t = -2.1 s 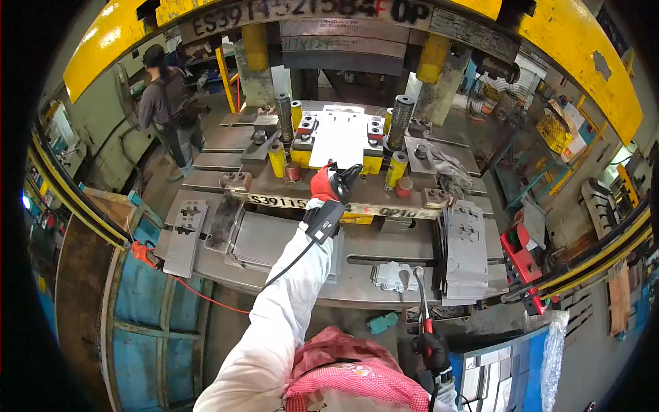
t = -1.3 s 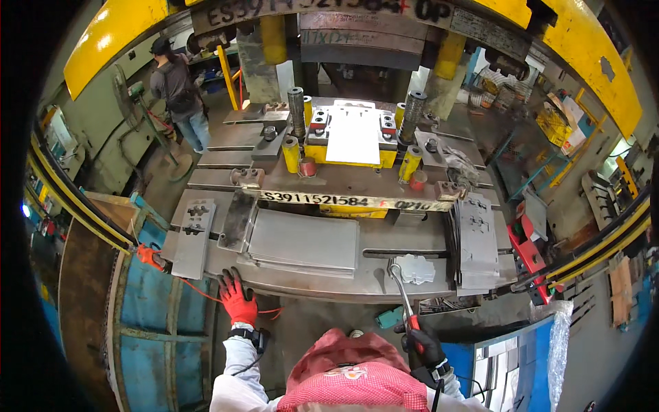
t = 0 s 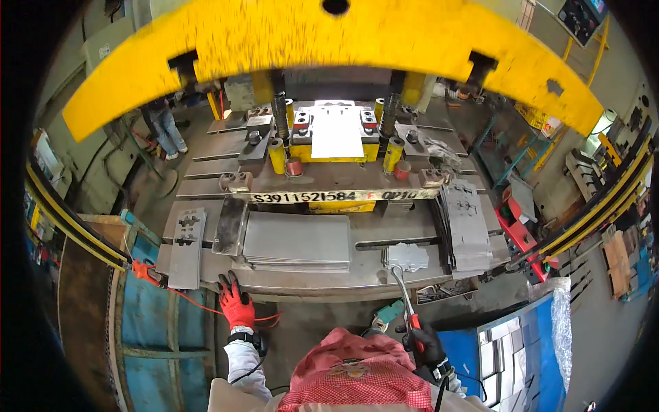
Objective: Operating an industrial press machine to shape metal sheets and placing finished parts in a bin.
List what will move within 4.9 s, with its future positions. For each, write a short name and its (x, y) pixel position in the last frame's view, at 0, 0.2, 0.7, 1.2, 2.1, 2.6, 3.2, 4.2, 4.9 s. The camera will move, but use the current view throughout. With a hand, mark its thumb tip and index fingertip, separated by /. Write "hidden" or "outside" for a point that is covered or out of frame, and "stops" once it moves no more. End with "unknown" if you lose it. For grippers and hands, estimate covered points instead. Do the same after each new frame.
red-handled magnetic pickup tool: (409, 307) (408, 309) (406, 308) (377, 167) (433, 281) (434, 285) (390, 272) (373, 158) (369, 158)
rectangular metal sheet: (337, 130) (337, 130) (337, 130) (337, 130) (335, 133) (338, 123) (328, 248) (342, 145) (335, 145)
small stamped metal part: hidden hidden hidden hidden (410, 241) (406, 256) stops
right hand: (415, 332)/(409, 320) (413, 335)/(408, 320) (412, 333)/(404, 319) (388, 188)/(382, 172) (441, 306)/(439, 286) (437, 312)/(438, 293) (414, 303)/(405, 267) (379, 166)/(372, 167) (375, 167)/(368, 164)

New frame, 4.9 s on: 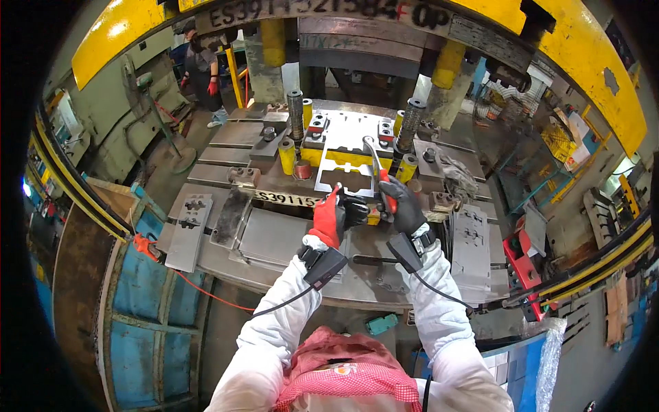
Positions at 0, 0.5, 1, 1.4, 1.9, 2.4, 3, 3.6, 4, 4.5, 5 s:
red-handled magnetic pickup tool: (381, 173) (411, 216) (405, 324) (406, 335) (409, 331) (408, 334) (406, 321) (386, 141) (424, 297) (420, 279) (375, 287)
rectangular metal sheet: (348, 154) (350, 154) (350, 153) (349, 153) (349, 153) (348, 170) (351, 152) (353, 155) (344, 156) (214, 309) (76, 332)
small stamped metal part: hidden hidden hidden hidden hidden hidden hidden (357, 131) (402, 249) (402, 264) (402, 278)
left hand: (331, 187)/(350, 197) (338, 185)/(361, 199) (342, 183)/(366, 198) (341, 182)/(366, 197) (341, 182)/(365, 198) (339, 183)/(364, 196) (340, 183)/(348, 193) (346, 184)/(363, 182) (327, 189)/(334, 181) (203, 348)/(197, 329) (111, 305)/(117, 299)
right hand: (385, 183)/(379, 178) (414, 240)/(409, 226) (402, 348)/(401, 336) (401, 358)/(403, 345) (404, 354)/(405, 342) (403, 357)/(408, 339) (400, 349)/(407, 326) (400, 159)/(394, 151) (424, 321)/(428, 297) (396, 297)/(396, 285) (380, 311)/(378, 291)

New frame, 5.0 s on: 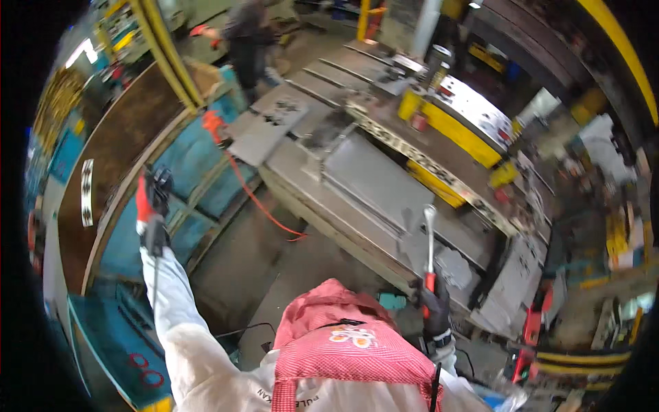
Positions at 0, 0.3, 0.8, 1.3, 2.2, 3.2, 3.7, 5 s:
red-handled magnetic pickup tool: (430, 263) (439, 233) (433, 275) (456, 281) (479, 219) (486, 217) stops
rectangular metal sheet: (376, 185) (376, 185) (391, 195) (469, 158) (485, 125) (493, 117) (489, 117) (486, 117)
left hand: (142, 175)/(152, 171) (306, 239)/(312, 234) (371, 253)/(378, 235) (409, 183)/(416, 182) (438, 141)/(446, 162) (321, 157)/(334, 150) (284, 199)/(273, 182) (289, 193)/(278, 181)
right hand: (425, 289)/(429, 268) (441, 258)/(443, 236) (432, 307)/(439, 278) (452, 316)/(457, 283) (481, 245)/(477, 226) (494, 243)/(484, 225) stops

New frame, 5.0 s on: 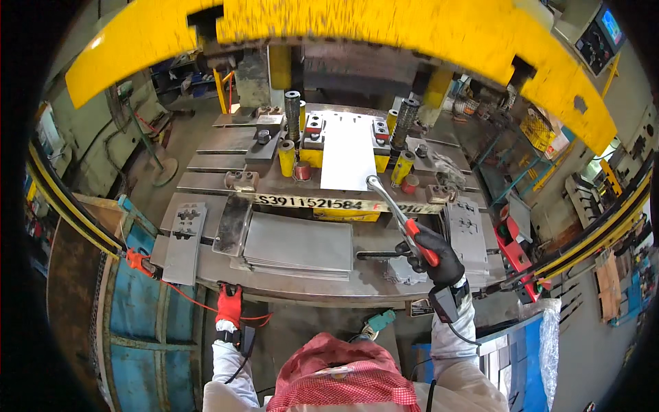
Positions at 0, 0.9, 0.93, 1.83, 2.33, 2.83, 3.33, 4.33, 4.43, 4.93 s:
red-handled magnetic pickup tool: (404, 218) (408, 219) (406, 219) (384, 141) (433, 300) (437, 300) (432, 298) (400, 316) (401, 320) (401, 323)
rectangular metal sheet: (349, 151) (353, 153) (350, 154) (363, 156) (355, 153) (350, 138) (342, 138) (350, 138) stops
small stamped metal part: hidden hidden hidden (361, 122) (410, 259) (408, 270) stops
left hand: (235, 287)/(221, 282) (257, 296)/(247, 295) (266, 297)/(259, 294) (335, 182)/(348, 182) (329, 178)/(342, 178) (340, 165)/(340, 162) (337, 164)/(333, 161) (243, 299)/(223, 281) stops
right hand: (421, 237)/(406, 225) (423, 236)/(408, 225) (423, 237)/(408, 225) (389, 156)/(381, 149) (442, 324)/(437, 303) (442, 322)/(437, 311) (440, 318)/(432, 308) (408, 339)/(401, 327) (408, 343)/(400, 331) (408, 346)/(400, 334)

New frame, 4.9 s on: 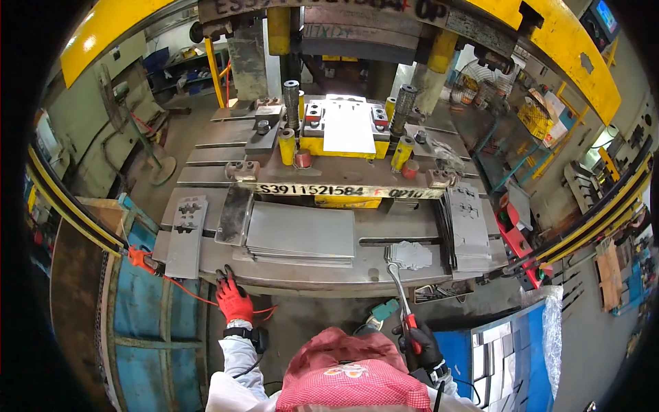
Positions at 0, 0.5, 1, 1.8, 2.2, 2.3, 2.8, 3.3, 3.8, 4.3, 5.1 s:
red-handled magnetic pickup tool: (406, 308) (409, 309) (404, 309) (383, 131) (423, 158) (435, 204) (444, 281) (397, 277) (398, 215) (384, 157) (386, 155)
rectangular metal sheet: (348, 124) (348, 124) (348, 124) (348, 124) (348, 124) (348, 124) (355, 119) (319, 258) (354, 182) (349, 138) (350, 138)
small stamped metal part: hidden hidden hidden (352, 109) (384, 109) (394, 156) (410, 254) stops
left hand: (244, 293)/(228, 273) (240, 287)/(226, 270) (239, 287)/(225, 270) (237, 291)/(217, 278) (320, 203)/(313, 185) (329, 175)/(332, 165) (342, 164)/(339, 159) (284, 205)/(290, 195) (284, 124)/(285, 118) (271, 268)/(265, 252) (340, 169)/(356, 177)
right hand: (413, 331)/(405, 320) (417, 331)/(408, 319) (413, 332)/(404, 319) (393, 149)/(384, 143) (432, 186)/(419, 172) (446, 233)/(435, 219) (447, 305)/(443, 290) (424, 302)/(407, 265) (416, 239)/(402, 221) (395, 170)/(385, 162) (396, 168)/(388, 159)

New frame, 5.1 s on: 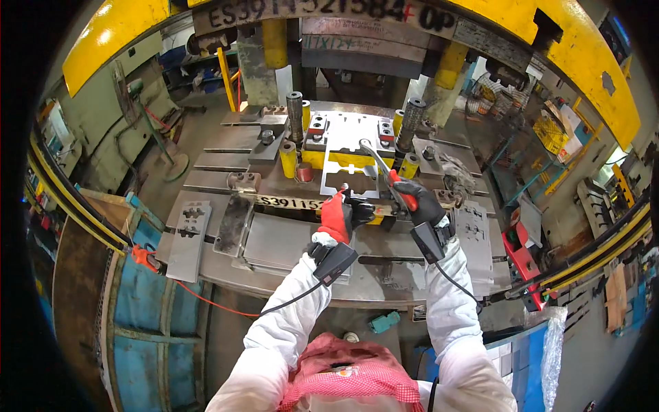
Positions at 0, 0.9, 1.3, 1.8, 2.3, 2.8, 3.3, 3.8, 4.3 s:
red-handled magnetic pickup tool: (389, 173) (408, 327) (415, 326) (415, 324) (414, 322) (415, 322) (415, 321) (414, 320) (375, 160)
right hand: (398, 187)/(391, 177) (410, 348)/(406, 338) (415, 350)/(413, 337) (417, 346)/(410, 336) (418, 344)/(411, 334) (418, 344)/(412, 334) (417, 344)/(412, 330) (416, 344)/(410, 327) (394, 176)/(382, 168)

